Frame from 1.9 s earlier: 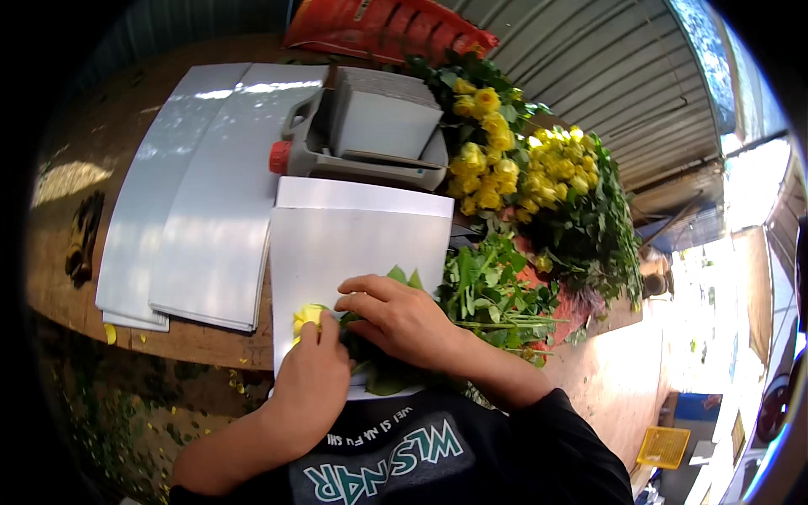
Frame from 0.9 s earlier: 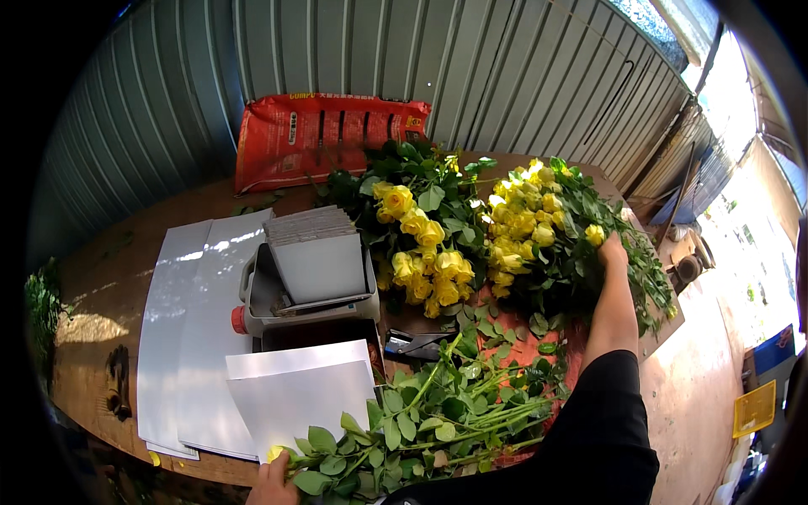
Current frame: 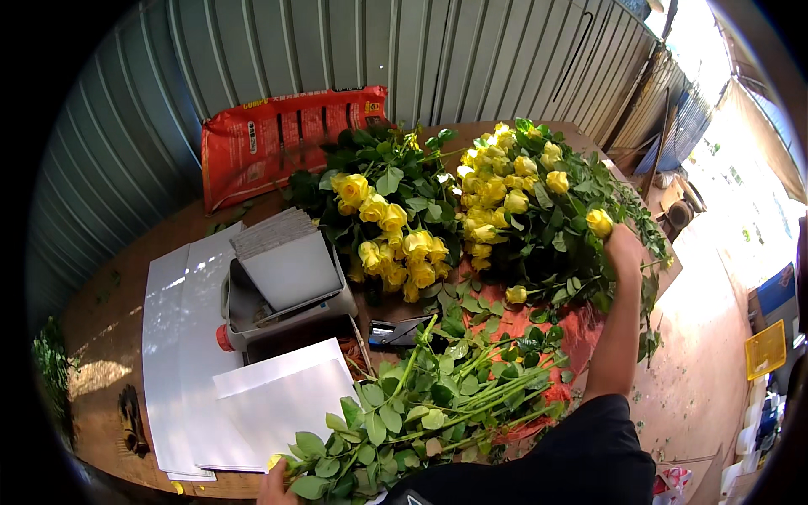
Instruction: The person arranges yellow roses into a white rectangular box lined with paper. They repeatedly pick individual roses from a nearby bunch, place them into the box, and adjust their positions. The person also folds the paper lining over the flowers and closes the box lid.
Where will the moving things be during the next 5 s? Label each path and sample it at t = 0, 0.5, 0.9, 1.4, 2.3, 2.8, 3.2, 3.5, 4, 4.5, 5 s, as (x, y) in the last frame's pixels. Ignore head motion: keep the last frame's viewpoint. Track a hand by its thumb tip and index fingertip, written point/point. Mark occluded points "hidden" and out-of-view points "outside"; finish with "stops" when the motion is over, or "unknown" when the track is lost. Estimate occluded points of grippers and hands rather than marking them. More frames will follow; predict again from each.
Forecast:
long-stemmed yellow rose: (600, 223) (555, 263) (666, 340) (654, 381) (290, 437) (288, 438) (290, 440) (284, 435) (276, 442) stops
long-stemmed yellow rose: (516, 294) (533, 263) (633, 318) (604, 365) (274, 412) (274, 415) (273, 415) (265, 413) (276, 413) (274, 413) (281, 419)
leafy bunch of yellow roses: (401, 423) (401, 423) (401, 423) (401, 423) (378, 422) (371, 428) (367, 429) (360, 433) (347, 441) (341, 444) (343, 448)
left hand: outside/(302, 475) outside/(303, 473) outside/(307, 470) outside/(308, 473) (353, 498)/(329, 476) (349, 498)/(330, 480) (345, 496)/(334, 482) (348, 496)/(335, 481) (318, 474)/(309, 462) (313, 472)/(305, 458) (310, 476)/(306, 460)
right hand: (608, 242)/(608, 241) (559, 273)/(556, 258) (640, 305)/(640, 288) (618, 328)/(611, 305) (319, 427)/(289, 393) (320, 437)/(289, 398) (317, 433)/(315, 422) (309, 431)/(308, 427) (313, 431)/(314, 427) (311, 410)/(294, 402) (311, 419)/(305, 412)

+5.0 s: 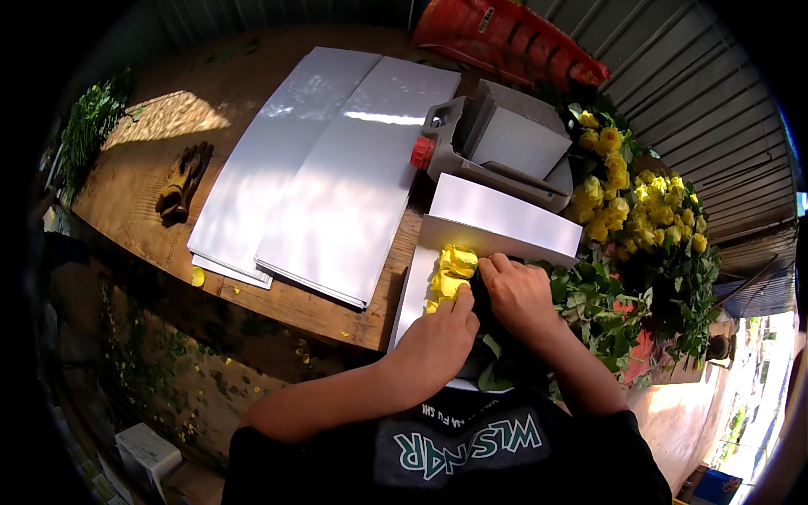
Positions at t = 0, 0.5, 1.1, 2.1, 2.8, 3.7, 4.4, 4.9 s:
white corrugated wrapping sheet: (486, 259) (486, 259) (486, 259) (486, 259) (486, 259) (486, 259) (468, 374) (481, 325)
square white divider card: (520, 144) (520, 144) (579, 120) (480, 311) (456, 312) (465, 313) (464, 310) (515, 277)
leafy bunch of yellow roses: (537, 322) (559, 316) (561, 337) stops
left hand: (459, 336)/(464, 316) (458, 339)/(457, 312) (459, 340)/(459, 310) (437, 308)/(450, 298) (415, 256)/(421, 219) (495, 354)/(511, 285) (494, 339)/(509, 284) (525, 273)/(514, 262)
right hand: (491, 279)/(489, 269) (490, 271)/(488, 265) (619, 168)/(615, 167) (508, 361)/(522, 315) (487, 361)/(497, 312) (496, 359)/(503, 316) (449, 407)/(454, 390) (446, 384)/(452, 368)

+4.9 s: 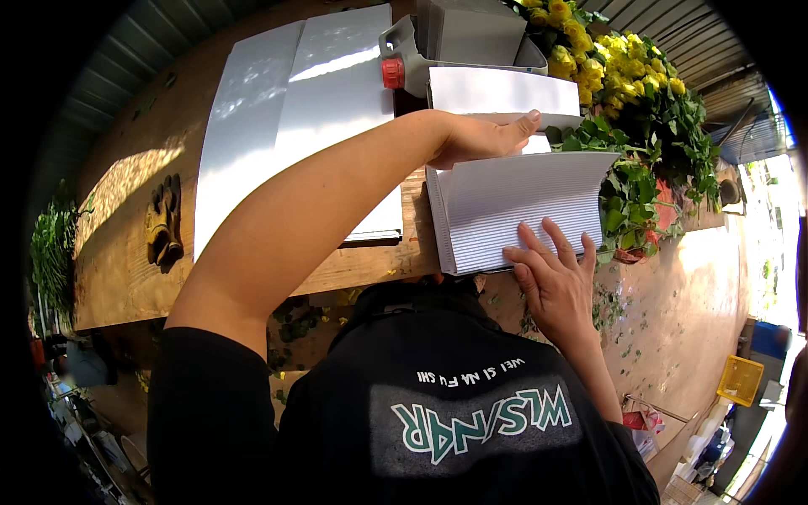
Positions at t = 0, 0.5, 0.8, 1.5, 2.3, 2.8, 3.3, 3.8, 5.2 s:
white corrugated wrapping sheet: (518, 208) (515, 196) (511, 187) (518, 187) (518, 196) (517, 192) (511, 193) (528, 192) (523, 195)
left hand: (549, 126)/(524, 135) (548, 166)/(524, 140) (524, 188)/(518, 142) (528, 187)/(516, 150) (520, 185)/(521, 151) (527, 193)/(533, 170) (554, 269)/(553, 208) (520, 275)/(523, 202) (519, 276)/(520, 203)
right hand: (517, 270)/(514, 254) (509, 238)/(524, 247) (525, 233)/(527, 236) (494, 124)/(496, 121) (515, 142)/(506, 137) (512, 148)/(504, 149) (535, 173)/(492, 171) (556, 98)/(553, 97) (638, 238)/(624, 231)

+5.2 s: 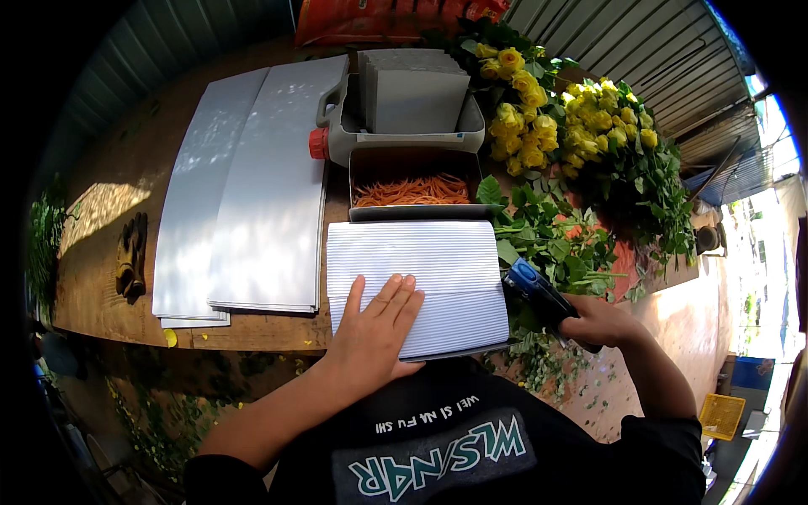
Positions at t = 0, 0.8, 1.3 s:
blue and black stapler: (547, 300) (529, 292) (546, 197)
right hand: (561, 326)/(551, 314) (535, 319)/(536, 302) (541, 245)/(538, 223)

